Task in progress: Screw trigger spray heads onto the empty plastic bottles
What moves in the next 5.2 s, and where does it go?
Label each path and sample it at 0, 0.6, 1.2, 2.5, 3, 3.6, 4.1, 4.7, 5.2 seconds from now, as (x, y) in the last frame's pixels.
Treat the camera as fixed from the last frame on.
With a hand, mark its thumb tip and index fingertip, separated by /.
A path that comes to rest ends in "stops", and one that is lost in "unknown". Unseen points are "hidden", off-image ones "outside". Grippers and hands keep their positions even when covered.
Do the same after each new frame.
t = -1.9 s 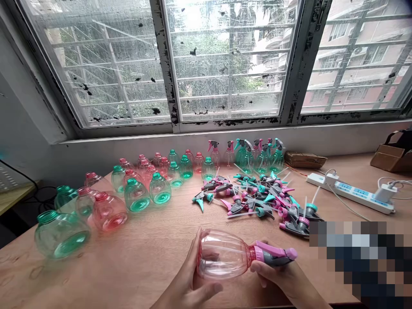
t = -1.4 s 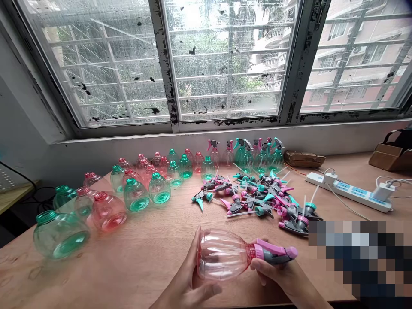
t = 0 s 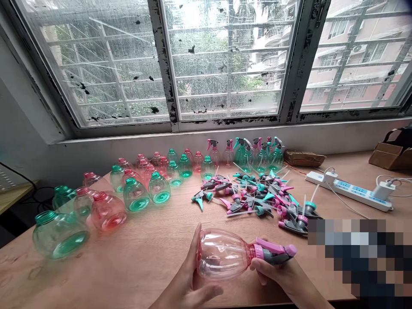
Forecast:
right hand: (251, 259)/(259, 271) (251, 259)/(258, 270) (252, 257)/(254, 265) (251, 260)/(255, 268) (250, 261)/(255, 268) (251, 261)/(251, 262) (251, 260)/(260, 273) (251, 258)/(256, 266) (251, 260)/(259, 272)

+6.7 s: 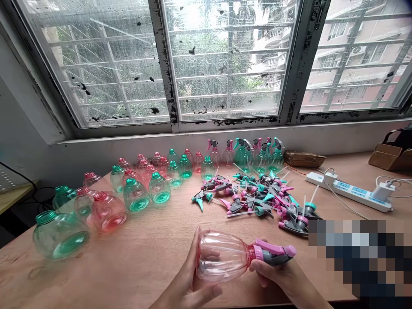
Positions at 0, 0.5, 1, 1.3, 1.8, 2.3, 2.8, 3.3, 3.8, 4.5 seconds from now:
left hand: (215, 289)/(197, 230) (216, 287)/(198, 229) (216, 288)/(198, 228) (214, 279)/(198, 227) (215, 284)/(198, 228) (214, 280)/(198, 227) (214, 283)/(199, 228) stops
right hand: (251, 260)/(257, 269) (251, 261)/(256, 270) (251, 260)/(257, 270) (252, 260)/(259, 272) (252, 260)/(253, 261) (251, 260)/(257, 269) (251, 259)/(257, 269) (252, 259)/(258, 271) (253, 258)/(255, 267) (252, 258)/(252, 258)

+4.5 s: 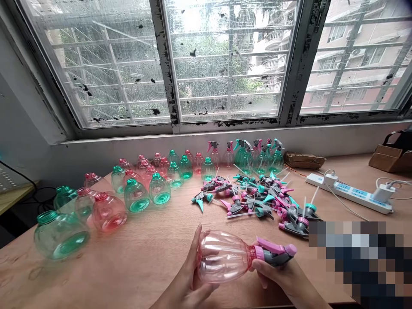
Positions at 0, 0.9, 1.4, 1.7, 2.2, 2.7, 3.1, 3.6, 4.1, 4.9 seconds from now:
pink spray bottle with pink and grey trigger head: (232, 256) (234, 257) (234, 256) (233, 255) (232, 254) (232, 253) (231, 252) (228, 258) (244, 271) (228, 160)
left hand: (215, 284)/(199, 228) (215, 285)/(201, 230) (214, 282)/(204, 230) (212, 284)/(199, 229) (212, 282)/(199, 229) (212, 283)/(198, 229) (215, 280)/(201, 229) (215, 286)/(202, 233) outside/(210, 238) (222, 300)/(224, 249)
right hand: (252, 259)/(252, 259) (255, 258)/(254, 271) (255, 257)/(254, 267) (255, 259)/(253, 260) (254, 262)/(252, 263) (252, 262)/(249, 254) (253, 262)/(249, 256) (247, 265)/(244, 254) (271, 265)/(272, 271) (228, 155)/(230, 151)

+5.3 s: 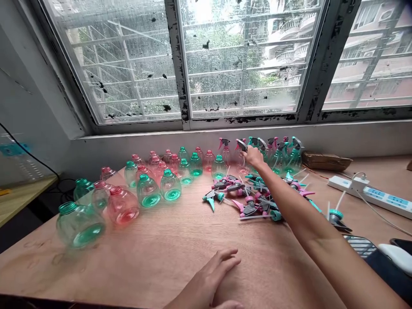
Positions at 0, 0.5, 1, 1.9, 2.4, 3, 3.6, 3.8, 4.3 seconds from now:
clear green plastic bottle: (219, 167) (219, 167) (217, 169) (229, 258) (231, 257) (229, 252) (225, 245) (222, 241) (232, 251)
teal and grey trigger spray head: (277, 215) (277, 215) (277, 215) (277, 215) (278, 229) (310, 260) (323, 269) (317, 272) (309, 277)
left hand: outside/(244, 261) outside/(247, 264) outside/(246, 265) (214, 259)/(216, 230) (215, 258)/(219, 230) (220, 261)/(212, 228) (216, 252)/(207, 222) (214, 250)/(201, 219) (224, 268)/(208, 221)
right hand: (244, 154)/(246, 150) (237, 154)/(239, 150) (215, 160)/(215, 155) (281, 244)/(280, 221) (279, 241)/(276, 224) (316, 253)/(302, 247) (314, 262)/(305, 253) (301, 267)/(298, 263) (292, 268)/(290, 268)

